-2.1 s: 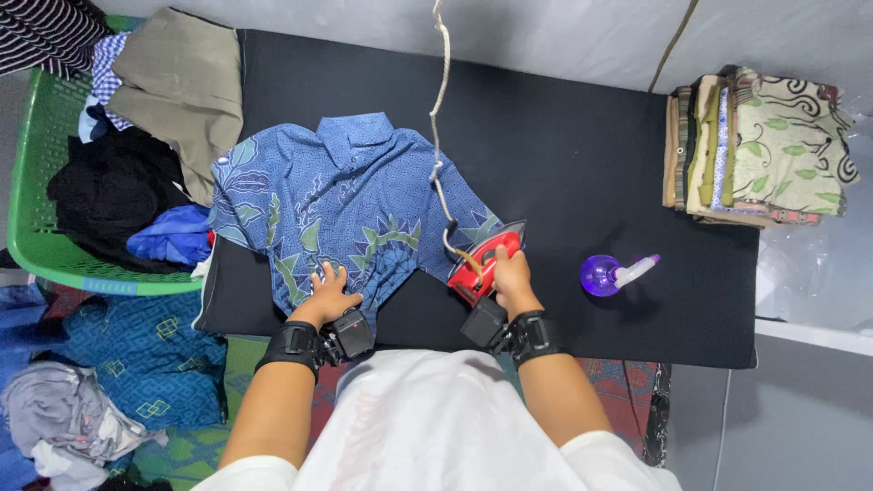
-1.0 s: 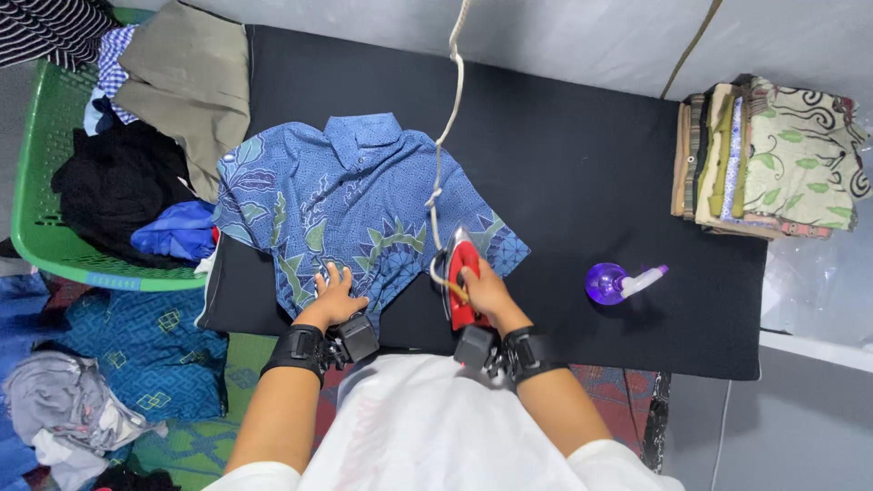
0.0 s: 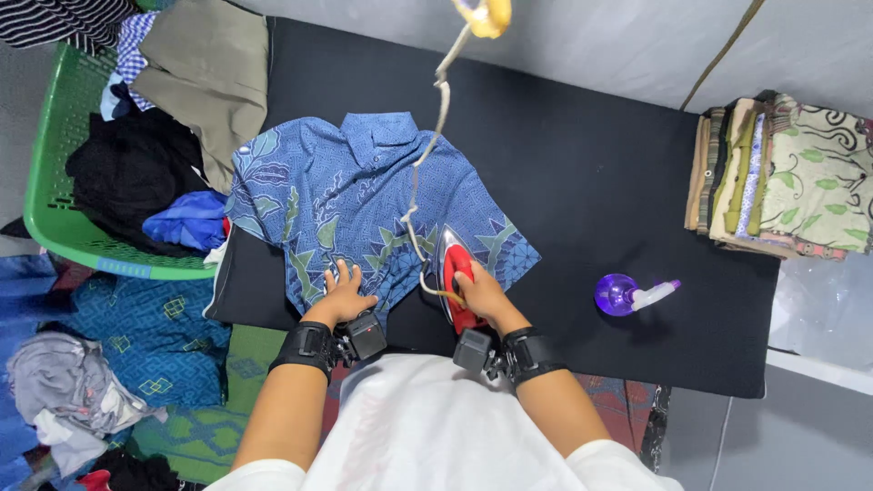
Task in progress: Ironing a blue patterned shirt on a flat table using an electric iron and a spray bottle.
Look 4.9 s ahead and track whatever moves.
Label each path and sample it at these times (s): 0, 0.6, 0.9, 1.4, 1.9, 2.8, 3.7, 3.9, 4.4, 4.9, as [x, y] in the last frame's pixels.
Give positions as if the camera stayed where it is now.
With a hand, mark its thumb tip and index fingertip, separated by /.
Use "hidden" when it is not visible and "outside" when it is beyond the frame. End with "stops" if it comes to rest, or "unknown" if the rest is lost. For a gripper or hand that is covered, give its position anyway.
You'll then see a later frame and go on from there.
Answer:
red electric iron: [457, 278] [457, 257] [459, 263] [472, 200] [463, 221] [472, 202] [529, 288] [523, 301] [511, 282] [499, 260]
right hand: [459, 274]/[458, 273] [459, 248]/[457, 244] [461, 257]/[466, 250] [479, 188]/[484, 186] [469, 209]/[478, 207] [479, 190]/[486, 191] [537, 280]/[541, 269] [530, 296]/[527, 287] [518, 275]/[521, 256] [505, 252]/[511, 230]

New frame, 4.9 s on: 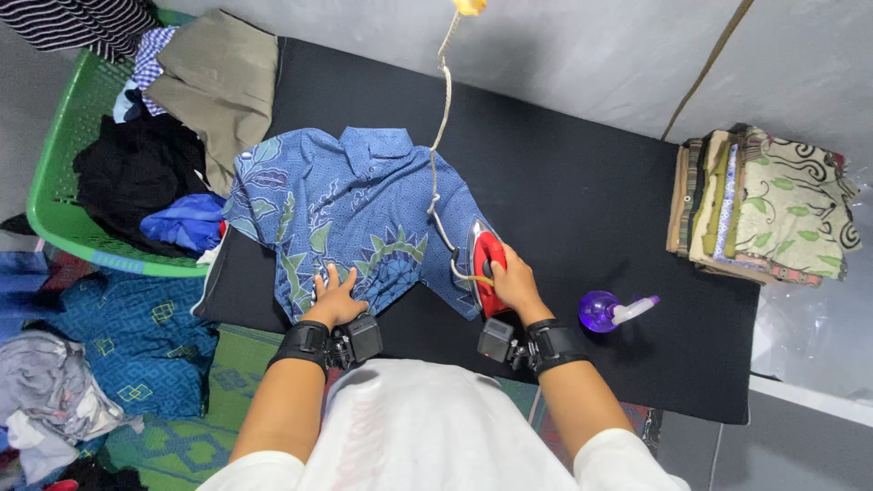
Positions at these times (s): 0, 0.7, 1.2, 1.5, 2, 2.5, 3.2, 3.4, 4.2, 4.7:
red electric iron: [488, 269] [479, 236] [472, 232] [468, 224] [467, 233] [498, 267] [495, 299] [481, 288] [445, 281] [443, 286]
right hand: [494, 261]/[500, 240] [486, 229]/[489, 211] [479, 226]/[482, 207] [476, 220]/[479, 203] [474, 226]/[478, 213] [507, 264]/[511, 246] [504, 296]/[504, 275] [489, 283]/[490, 265] [449, 278]/[452, 262] [445, 282]/[451, 264]

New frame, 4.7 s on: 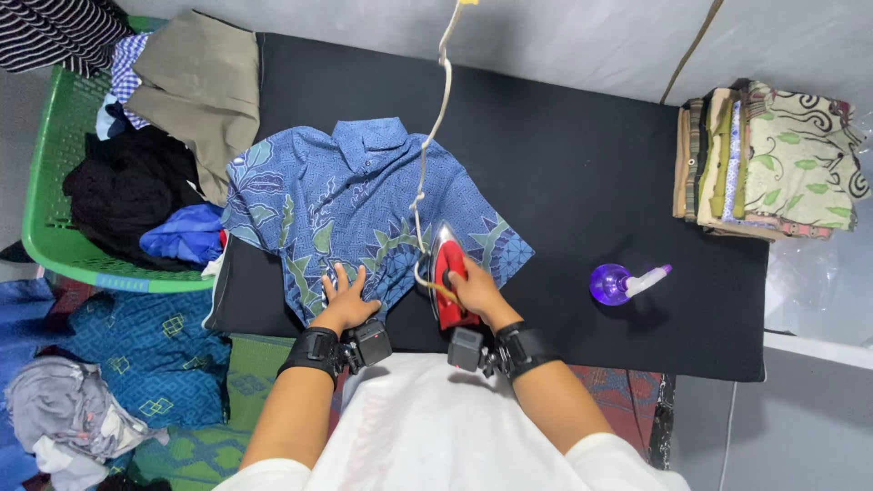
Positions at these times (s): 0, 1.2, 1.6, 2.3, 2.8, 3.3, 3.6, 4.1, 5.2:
red electric iron: [450, 277] [450, 262] [451, 257] [458, 211] [452, 226] [482, 231] [507, 262] [513, 298] [454, 280]
right hand: [451, 273]/[457, 254] [453, 258]/[457, 238] [455, 253]/[459, 233] [463, 201]/[471, 193] [459, 218]/[470, 206] [488, 226]/[492, 211] [514, 258]/[518, 240] [519, 295]/[520, 277] [457, 276]/[458, 261]

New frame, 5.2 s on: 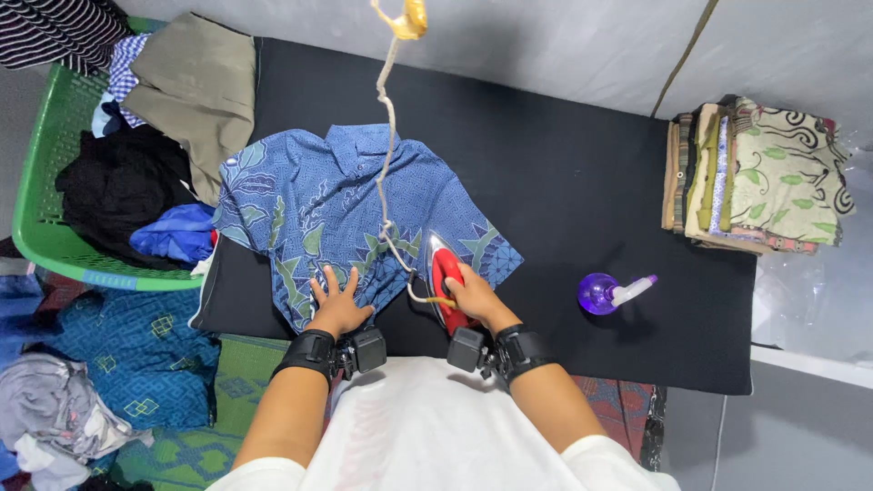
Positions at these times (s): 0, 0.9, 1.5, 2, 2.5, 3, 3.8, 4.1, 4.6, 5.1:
red electric iron: [446, 284] [442, 253] [448, 234] [457, 212] [495, 261] [527, 299] [617, 152] [597, 171] [588, 181] [588, 181]
blue patterned shirt: [353, 225] [353, 225] [353, 225] [353, 225] [353, 225] [353, 225] [353, 225] [353, 225] [373, 241] [354, 252]
left hand: [373, 311]/[354, 269] [375, 308]/[356, 272] [375, 311]/[354, 273] [375, 313]/[354, 273] [375, 315]/[352, 271] [369, 302]/[350, 274] [412, 178]/[412, 156] [415, 161]/[426, 135] [391, 172]/[393, 175] [353, 233]/[358, 206]
right hand: [448, 280]/[451, 265] [443, 246]/[452, 238] [452, 230]/[463, 224] [460, 207]/[472, 202] [497, 259]/[508, 247] [530, 294]/[527, 292] [573, 182]/[585, 171] [553, 208]/[564, 198] [540, 236]/[558, 234] [501, 264]/[507, 257]

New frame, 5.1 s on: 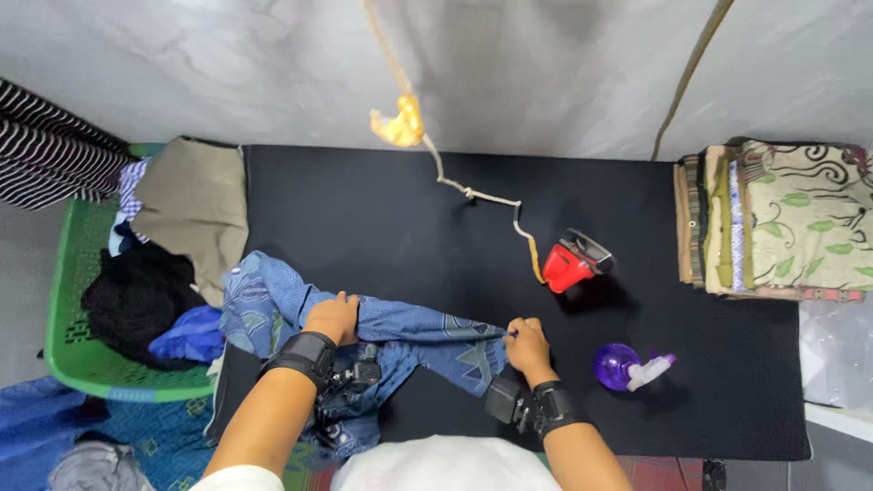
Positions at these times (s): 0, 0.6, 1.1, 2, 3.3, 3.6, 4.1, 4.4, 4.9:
blue patterned shirt: [355, 344] [258, 211] [337, 248] [348, 273] stops
left hand: [346, 334]/[351, 301] [129, 153]/[125, 152] [310, 323]/[320, 315] [402, 370]/[408, 354] [428, 360]/[431, 354] [436, 361]/[450, 317] [406, 399]/[438, 333] [386, 401]/[407, 342] [359, 367]/[357, 341]
right hand: [505, 338]/[511, 331] [476, 267]/[472, 262] [526, 327]/[519, 322] [496, 341]/[509, 312] [500, 339]/[490, 321] [469, 340]/[491, 292] [490, 372]/[505, 302] [520, 383]/[542, 319] [544, 296]/[564, 268]

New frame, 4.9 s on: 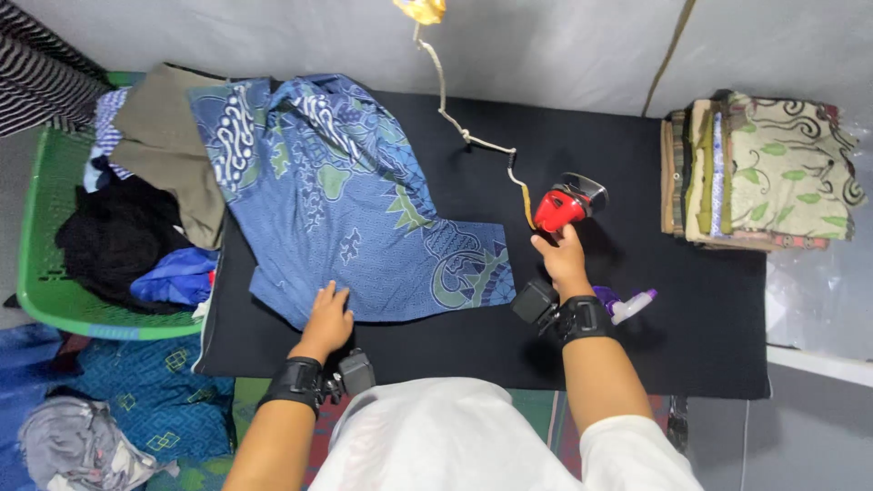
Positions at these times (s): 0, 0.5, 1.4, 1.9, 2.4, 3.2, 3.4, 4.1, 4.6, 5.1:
red electric iron: [566, 205] [537, 234] [493, 293] [490, 269] [488, 311] [474, 289] [473, 306] [459, 264] [459, 292] [445, 269]
left hand: [349, 314]/[347, 289] [354, 319]/[358, 296] [360, 317]/[359, 294] [361, 317]/[359, 294] [363, 317]/[361, 294] [364, 318]/[361, 294] stops
right hand: [532, 239]/[551, 213] [544, 225]/[543, 225] [507, 284]/[502, 271] [504, 257]/[501, 242] [502, 301]/[498, 284] [490, 274]/[487, 259] [489, 294]/[487, 275] [472, 251]/[466, 239] [471, 279]/[468, 266] [457, 255]/[453, 251]

